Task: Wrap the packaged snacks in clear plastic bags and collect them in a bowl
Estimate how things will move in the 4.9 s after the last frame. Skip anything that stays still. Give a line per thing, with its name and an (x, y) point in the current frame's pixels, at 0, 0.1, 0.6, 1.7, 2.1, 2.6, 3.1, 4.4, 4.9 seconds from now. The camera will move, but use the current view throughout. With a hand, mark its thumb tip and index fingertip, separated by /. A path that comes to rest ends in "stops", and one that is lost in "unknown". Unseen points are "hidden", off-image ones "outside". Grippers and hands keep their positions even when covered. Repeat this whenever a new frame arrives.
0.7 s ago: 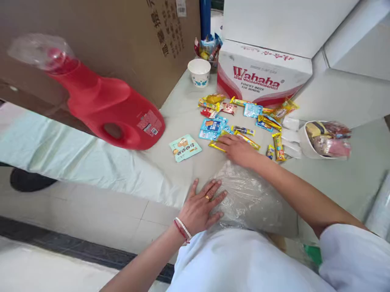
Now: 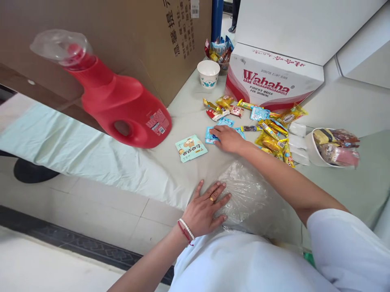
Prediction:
red and white snack packet: (215, 114) (215, 114) (215, 116) (255, 192) (252, 197) (252, 196) (250, 196) (243, 192) (254, 197)
clear plastic bag: (245, 195) (245, 195) (245, 195) (245, 195) (245, 195) (271, 202) (261, 195) (260, 198) (273, 200)
blue snack packet: (213, 135) (218, 138) (222, 137) stops
left hand: (225, 216)/(232, 195) (226, 216)/(232, 196) (226, 217)/(231, 195) (224, 213)/(228, 188) (216, 220)/(227, 201) (221, 201)/(221, 200) (215, 186)/(225, 175) (223, 185)/(219, 178) (247, 198)/(256, 196)
right hand: (215, 141)/(211, 132) (218, 137)/(217, 136) (218, 119)/(216, 112) (254, 197)/(251, 182) (264, 228)/(257, 202) (278, 211)/(267, 208) (260, 167)/(255, 161) (245, 203)/(232, 202) (251, 211)/(243, 209)

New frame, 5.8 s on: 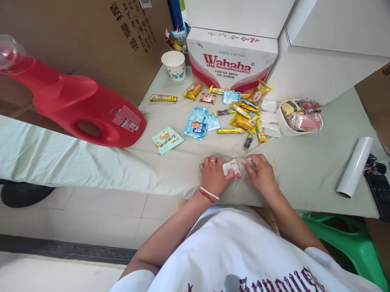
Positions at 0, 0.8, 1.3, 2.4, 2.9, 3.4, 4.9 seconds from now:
red and white snack packet: (232, 170) (254, 155) (303, 115) hidden (310, 108) stops
clear plastic bag: (236, 169) (253, 153) (303, 113) hidden (309, 107) stops
clear plastic bag: hidden hidden hidden hidden hidden (272, 116) (245, 160)
left hand: (231, 170)/(224, 167) (230, 180)/(230, 161) (183, 176)/(182, 170) (181, 180)/(185, 178) (181, 180)/(186, 178) (185, 179)/(188, 175) (229, 166)/(225, 167)
right hand: (246, 164)/(244, 163) (265, 156)/(261, 146) (313, 103)/(311, 109) (276, 105)/(275, 102) (271, 119)/(268, 117) (276, 116)/(277, 116) (260, 161)/(259, 163)

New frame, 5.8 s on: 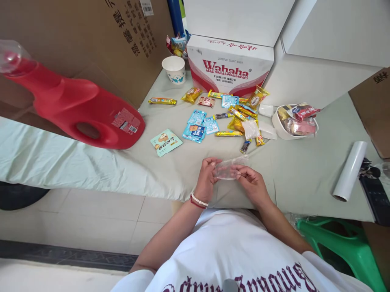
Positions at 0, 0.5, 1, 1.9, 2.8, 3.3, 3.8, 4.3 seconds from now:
clear plastic bag: (229, 169) (228, 168) (231, 174) (224, 168) (235, 156) (228, 166) (233, 163) (221, 168)
left hand: (217, 165)/(216, 161) (216, 156)/(213, 163) (220, 165)/(216, 171) (208, 160)/(214, 165) (213, 170)/(207, 172) (214, 164)/(208, 167) (227, 168)/(226, 162) (195, 158)/(200, 166)
right hand: (236, 176)/(237, 178) (238, 185)/(236, 188) (242, 165)/(244, 164) (230, 179)/(225, 178) (234, 170)/(237, 171) (242, 172)/(243, 172) (250, 169)/(252, 158) (243, 167)/(242, 170)

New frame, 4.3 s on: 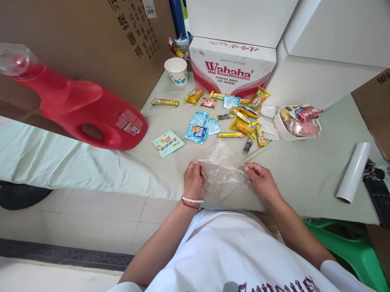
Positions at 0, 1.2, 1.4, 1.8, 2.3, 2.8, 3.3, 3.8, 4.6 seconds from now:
blue snack packet: (197, 129) (197, 129) (197, 129) (197, 129) (197, 129) (197, 129) (190, 133) (192, 136) (212, 168)
left hand: (197, 159)/(202, 167) (200, 154)/(199, 159) (203, 159)/(199, 150) (211, 176)/(209, 158) (209, 181)/(203, 161) (209, 182)/(203, 161) (209, 182)/(203, 161) (209, 182)/(203, 161) (209, 181)/(200, 160)
right hand: (245, 168)/(244, 171) (253, 151)/(254, 153) (254, 148)/(254, 147) (240, 190)/(232, 176) (243, 139)/(239, 141) (200, 127)/(188, 123) (191, 139)/(196, 126) (195, 148)/(195, 131) (217, 182)/(211, 160)

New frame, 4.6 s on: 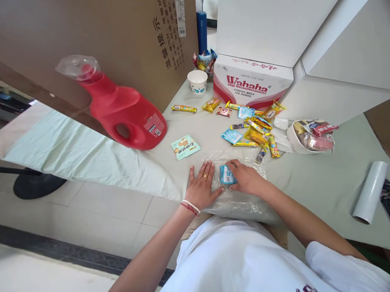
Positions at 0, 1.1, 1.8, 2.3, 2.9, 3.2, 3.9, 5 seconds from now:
blue snack packet: (227, 174) (231, 176) (235, 175) (235, 176) (229, 175) (232, 175) (243, 173) (246, 173)
clear plastic bag: (236, 187) (236, 187) (230, 171) (227, 169) (229, 172) (227, 176) (248, 174) (244, 173)
left hand: (222, 187)/(214, 165) (213, 184)/(211, 165) (202, 180)/(204, 183) (204, 182)/(212, 171) (223, 182)/(226, 180) (198, 174)/(203, 168) (232, 175)/(241, 174) (238, 177)/(235, 175)
right hand: (230, 188)/(225, 166) (232, 189)/(227, 165) (251, 172)/(249, 177) (230, 155)/(227, 150) (231, 177)/(227, 177) (234, 186)/(224, 183) (239, 194)/(230, 190) (246, 181)/(239, 176)

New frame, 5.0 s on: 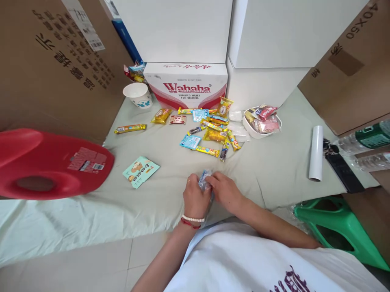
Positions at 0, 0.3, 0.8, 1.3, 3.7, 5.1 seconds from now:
blue snack packet: (205, 179) (213, 174) (287, 115) (274, 117) (306, 85) (306, 85)
clear plastic bag: (206, 179) (213, 174) (287, 115) (274, 117) (306, 85) (306, 85)
folded clear plastic bag: hidden hidden hidden hidden (238, 137) (224, 153)
left hand: (205, 184)/(201, 183) (215, 192)/(212, 177) (178, 204)/(177, 195) (186, 208)/(190, 203) unknown
right hand: (213, 186)/(205, 183) (215, 185)/(209, 174) (292, 109)/(288, 107) (277, 103)/(272, 112) (301, 110)/(297, 111) (227, 149)/(229, 150)

